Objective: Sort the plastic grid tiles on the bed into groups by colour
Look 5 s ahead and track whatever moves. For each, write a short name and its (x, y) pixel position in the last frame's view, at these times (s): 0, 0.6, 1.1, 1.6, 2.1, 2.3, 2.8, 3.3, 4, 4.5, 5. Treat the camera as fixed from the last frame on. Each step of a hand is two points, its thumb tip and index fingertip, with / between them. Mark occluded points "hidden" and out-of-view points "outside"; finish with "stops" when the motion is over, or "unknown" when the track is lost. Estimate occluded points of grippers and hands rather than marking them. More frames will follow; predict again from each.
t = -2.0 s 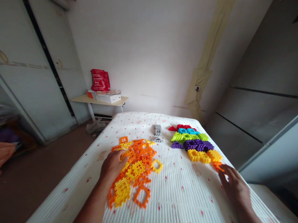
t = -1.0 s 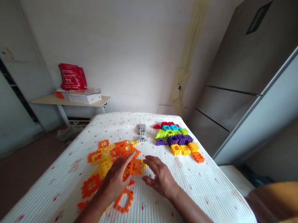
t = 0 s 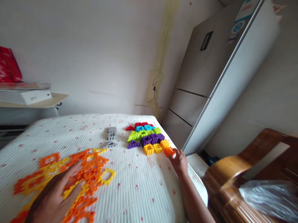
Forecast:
small orange square grid tile: (171, 152) (172, 153) (165, 153) (165, 153) (165, 153) (165, 153) (165, 153) hidden hidden hidden hidden
small orange square grid tile: (50, 160) (50, 160) (50, 160) (50, 159) (48, 156) (59, 163) (102, 177) (155, 152) (170, 153) (165, 154) (165, 154)
left hand: (78, 180)/(81, 163) (66, 180)/(67, 165) (1, 188)/(16, 178) (50, 157)/(44, 155) (44, 157)/(46, 157) (62, 161)/(65, 161) (90, 182)/(99, 181) (90, 179)/(97, 174) (90, 180)/(98, 174) (11, 177)/(22, 170) (23, 188)/(24, 187)
right hand: (171, 154)/(172, 150) (169, 154)/(172, 149) (165, 157)/(165, 154) (164, 158)/(163, 155) (164, 157)/(162, 156) (154, 158)/(153, 158) (101, 190)/(109, 172) (156, 157)/(157, 152) (170, 155)/(172, 152) (170, 154)/(172, 150) (167, 157)/(168, 153)

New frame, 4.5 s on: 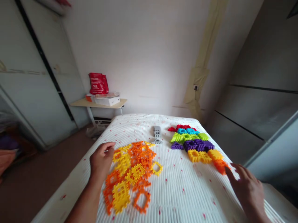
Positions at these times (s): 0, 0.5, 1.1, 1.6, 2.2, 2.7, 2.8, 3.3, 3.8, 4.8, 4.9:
small orange square grid tile: (114, 154) (115, 153) (114, 154) (118, 150) (156, 169) (216, 162) (227, 166) (226, 167) (223, 167) (226, 168) (226, 168)
left hand: (113, 148)/(115, 145) (114, 156)/(114, 155) (112, 157)/(113, 156) (119, 151)/(117, 151) (148, 172)/(152, 177) (149, 173)/(157, 174) (149, 174)/(157, 175) (150, 172)/(155, 176) (144, 165)/(148, 165) (132, 152)/(137, 150) (133, 150)/(137, 149)
right hand: (227, 169)/(230, 165) (222, 172)/(222, 166) (221, 172)/(220, 168) (211, 171)/(210, 168) (159, 179)/(159, 165) (209, 165)/(211, 160) (223, 167)/(225, 163) (225, 169)/(228, 166) (225, 167)/(227, 164) (212, 172)/(209, 169) (212, 172)/(209, 169)

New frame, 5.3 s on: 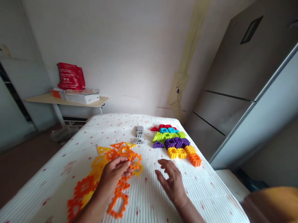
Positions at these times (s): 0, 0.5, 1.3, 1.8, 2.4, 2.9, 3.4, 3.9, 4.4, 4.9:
orange open square frame tile: (134, 161) (147, 169) (188, 163) stops
orange open square frame tile: hidden hidden hidden hidden (125, 148) (132, 156) (141, 166) (142, 169) (149, 171) (176, 162)
left hand: (131, 161)/(129, 162) (145, 173)/(145, 175) (142, 174)/(142, 175) (142, 173)/(142, 176) (122, 152)/(128, 147) unknown
right hand: (158, 172)/(158, 163) (142, 182)/(147, 166) (189, 169)/(189, 168) (188, 167)/(187, 168) (180, 168)/(179, 171) (179, 169)/(178, 176) (156, 179)/(156, 171) (145, 184)/(147, 169) (148, 180)/(152, 165) (177, 168)/(177, 160)

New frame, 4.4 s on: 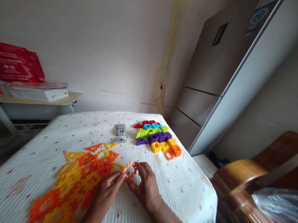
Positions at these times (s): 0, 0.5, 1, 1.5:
orange open square frame tile: (130, 170) (158, 156) (169, 154) (168, 155)
left hand: (126, 174)/(125, 182) (125, 173)/(127, 169) (125, 174)/(127, 171) (124, 175)/(126, 173)
right hand: (129, 180)/(133, 164) (159, 161)/(159, 154) (172, 159)/(172, 159) (170, 158)/(171, 157)

